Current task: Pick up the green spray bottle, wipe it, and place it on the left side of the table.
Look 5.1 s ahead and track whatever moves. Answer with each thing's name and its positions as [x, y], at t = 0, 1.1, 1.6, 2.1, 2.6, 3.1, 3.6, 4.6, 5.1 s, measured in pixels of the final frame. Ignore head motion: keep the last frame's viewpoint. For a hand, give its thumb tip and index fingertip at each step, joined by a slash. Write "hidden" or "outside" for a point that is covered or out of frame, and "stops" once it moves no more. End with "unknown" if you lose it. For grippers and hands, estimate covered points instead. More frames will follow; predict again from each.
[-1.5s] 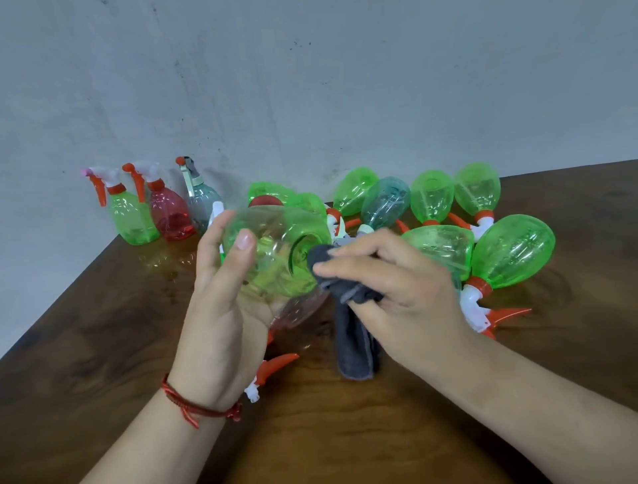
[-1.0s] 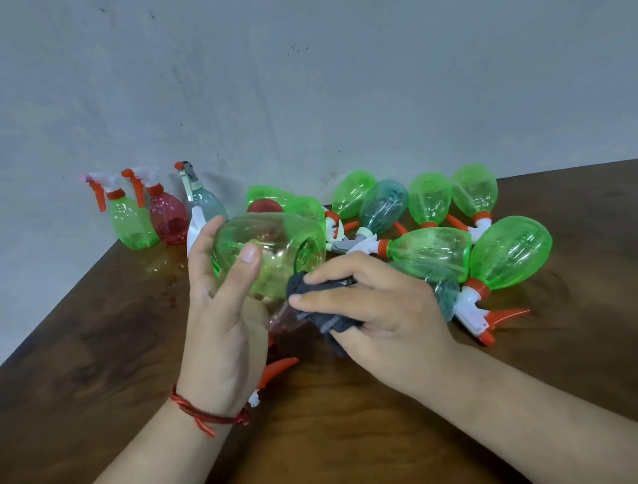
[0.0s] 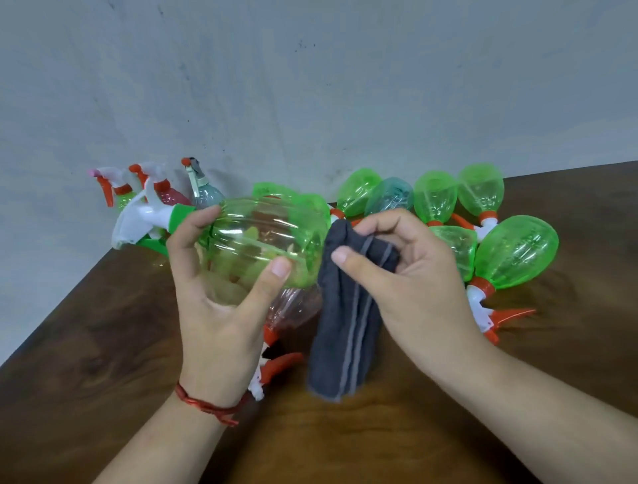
green spray bottle with green trigger: [254, 242] [289, 274] [328, 298] [325, 288] [325, 301] [318, 298] [303, 286] [296, 265] [298, 267]
dark gray cloth: [346, 309] [364, 286] [329, 247] [375, 278] [386, 258] [392, 259] [389, 273] [371, 284] [366, 276]
left hand: [282, 261]/[228, 212] [332, 278]/[230, 197] [367, 334]/[324, 216] [355, 320]/[312, 218] [358, 324]/[310, 226] [350, 317]/[299, 222] [323, 286]/[264, 212] [313, 269]/[273, 229] [313, 267]/[274, 207]
right hand: [334, 255]/[355, 238] [345, 260]/[347, 214] [352, 246]/[328, 224] [374, 234]/[350, 205] [396, 230]/[366, 207] [384, 226]/[373, 204] [394, 238]/[368, 222] [361, 245]/[354, 221] [358, 254]/[347, 221]

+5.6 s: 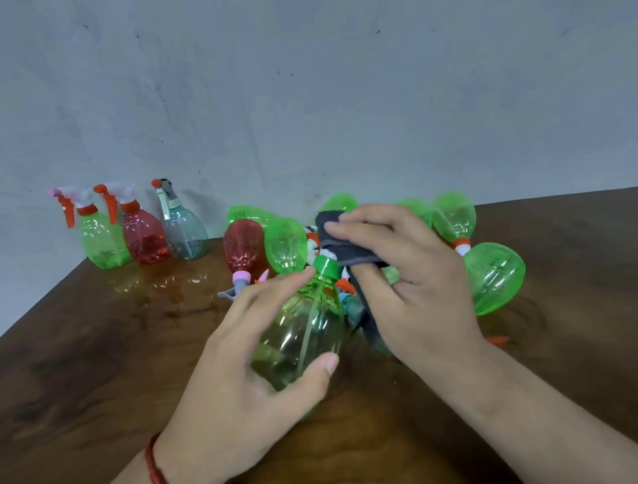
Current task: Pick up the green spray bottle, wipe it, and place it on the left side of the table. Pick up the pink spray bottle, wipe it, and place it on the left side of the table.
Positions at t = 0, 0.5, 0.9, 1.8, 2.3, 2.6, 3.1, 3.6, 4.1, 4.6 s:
green spray bottle with green trigger: [302, 329] [300, 333] [280, 323] [248, 291] [244, 284] [215, 281] [50, 291] [82, 260] [68, 262] [68, 262]
dark gray cloth: [349, 251] [341, 267] [362, 290] [327, 355] [324, 335] [312, 339] [178, 351] [216, 335] [222, 350] [299, 425]
left hand: [331, 358]/[316, 272] [330, 352]/[310, 270] [308, 333]/[292, 262] [261, 309]/[221, 259] [272, 295]/[221, 247] [247, 295]/[207, 248] [84, 291]/[45, 270] [98, 270]/[61, 253] [151, 317]/[154, 306] [292, 379]/[279, 396]
right hand: [356, 252]/[336, 225] [354, 261]/[328, 240] [368, 253]/[345, 229] [320, 308]/[297, 267] [323, 303]/[295, 261] [308, 305]/[277, 265] [182, 299]/[157, 271] [233, 300]/[217, 268] [238, 300]/[220, 287] [322, 335]/[304, 323]

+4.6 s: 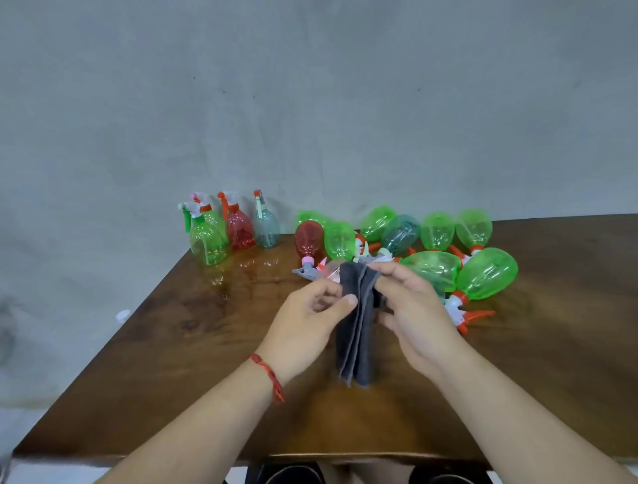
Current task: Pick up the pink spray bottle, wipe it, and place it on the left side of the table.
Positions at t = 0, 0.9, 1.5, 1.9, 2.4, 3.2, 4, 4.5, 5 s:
dark gray cloth: [356, 321] [360, 327] [382, 321] [382, 360] [403, 359] [380, 315] [368, 283] [365, 268] [352, 268]
clear pink spray bottle: [332, 272] [332, 272] [332, 272] [332, 272] [338, 283] [307, 320] [328, 268] [337, 277] [331, 272]
left hand: [354, 299]/[346, 309] [353, 315]/[353, 291] [372, 317]/[373, 295] [369, 344]/[371, 327] [318, 320]/[298, 305] [276, 319]/[284, 299] [342, 306]/[325, 251] [353, 297]/[349, 252] [348, 312]/[333, 246]
right hand: [370, 280]/[361, 273] [373, 317]/[370, 302] [384, 285]/[380, 287] [392, 345]/[379, 333] [403, 341]/[393, 328] [379, 302]/[373, 292] [368, 269]/[363, 258] [376, 268]/[352, 246] [371, 273]/[340, 257]

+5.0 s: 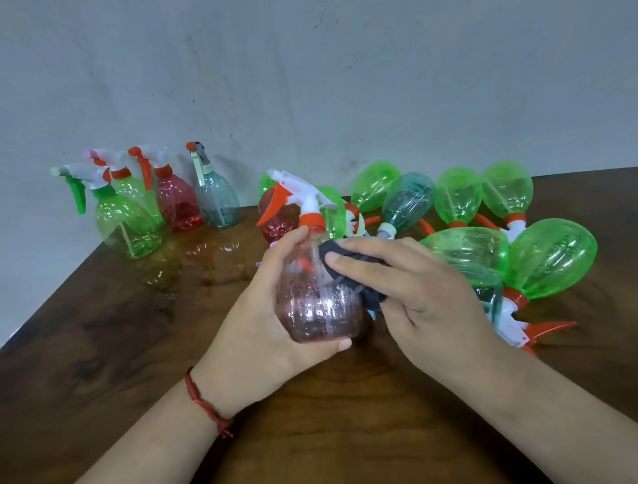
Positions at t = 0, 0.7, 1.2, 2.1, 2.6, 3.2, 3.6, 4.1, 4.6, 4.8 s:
dark gray cloth: [354, 271] [354, 279] [359, 285] [375, 272] [350, 289] [353, 288] [346, 294] [378, 272] [360, 285] [350, 298]
clear pink spray bottle: [317, 291] [307, 289] [327, 293] [343, 308] [314, 285] [319, 293] [297, 274] [346, 314] [323, 291] [304, 278]
left hand: [350, 349]/[317, 233] [340, 342]/[302, 228] [363, 349]/[322, 234] [370, 370]/[336, 243] [349, 339]/[308, 231] [358, 344]/[317, 234] [340, 323]/[296, 225] [362, 372]/[342, 256] [348, 339]/[312, 230] [346, 323]/[299, 222]
right hand: [390, 280]/[331, 254] [387, 279]/[332, 254] [392, 289]/[335, 270] [398, 284]/[352, 244] [388, 292]/[328, 270] [390, 294]/[331, 272] [372, 291]/[325, 297] [399, 274]/[355, 239] [386, 289]/[337, 269] [378, 297]/[332, 290]

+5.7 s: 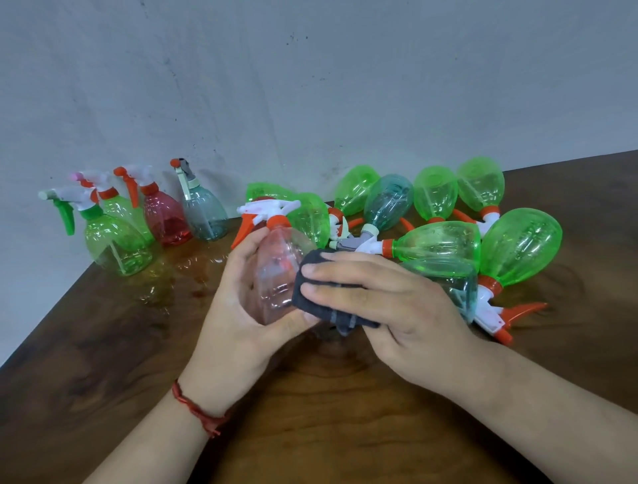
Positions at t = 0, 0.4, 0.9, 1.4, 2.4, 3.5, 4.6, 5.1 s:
dark gray cloth: [329, 293] [359, 267] [347, 270] [324, 276] [333, 280] [324, 285] [326, 283] [369, 274]
clear pink spray bottle: [284, 275] [320, 302] [321, 305] [299, 289] [301, 294] [284, 280] [279, 273] [330, 300]
left hand: [321, 316]/[276, 233] [340, 356]/[307, 251] [347, 354]/[313, 244] [336, 333]/[296, 240] [338, 337]/[296, 237] [328, 320]/[283, 232] [328, 309]/[267, 225] [353, 363]/[318, 243]
right hand: [360, 293]/[310, 284] [380, 289]/[331, 237] [352, 267]/[332, 246] [339, 283]/[320, 259] [341, 283]/[319, 261] [332, 296]/[312, 273] [334, 296]/[316, 270] [363, 251]/[346, 232]

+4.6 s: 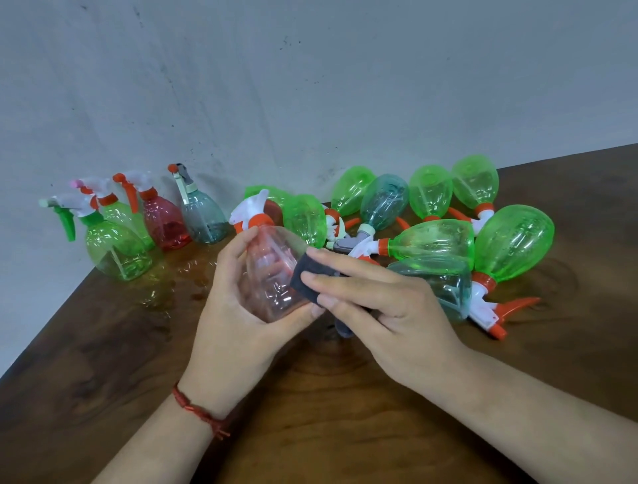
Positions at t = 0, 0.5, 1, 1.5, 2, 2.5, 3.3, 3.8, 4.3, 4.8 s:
dark gray cloth: [321, 282] [363, 273] [321, 284] [366, 286] [353, 279] [329, 284] [340, 270] [335, 281] [366, 279] [326, 285]
clear pink spray bottle: [275, 273] [325, 299] [279, 277] [325, 306] [319, 304] [287, 283] [310, 293] [298, 286] [326, 303] [275, 273]
left hand: [323, 307]/[263, 227] [349, 360]/[313, 244] [325, 315]/[274, 229] [353, 361]/[318, 248] [353, 354]/[308, 238] [331, 325]/[280, 230] [343, 344]/[299, 235] [338, 330]/[289, 233] [352, 360]/[314, 245] [326, 310]/[264, 224]
right hand: [329, 295]/[310, 270] [356, 250]/[340, 233] [329, 296]/[311, 273] [351, 256]/[332, 242] [347, 261]/[331, 242] [329, 289]/[311, 265] [345, 270]/[326, 249] [338, 280]/[319, 257] [355, 253]/[338, 236] [334, 292]/[316, 266]

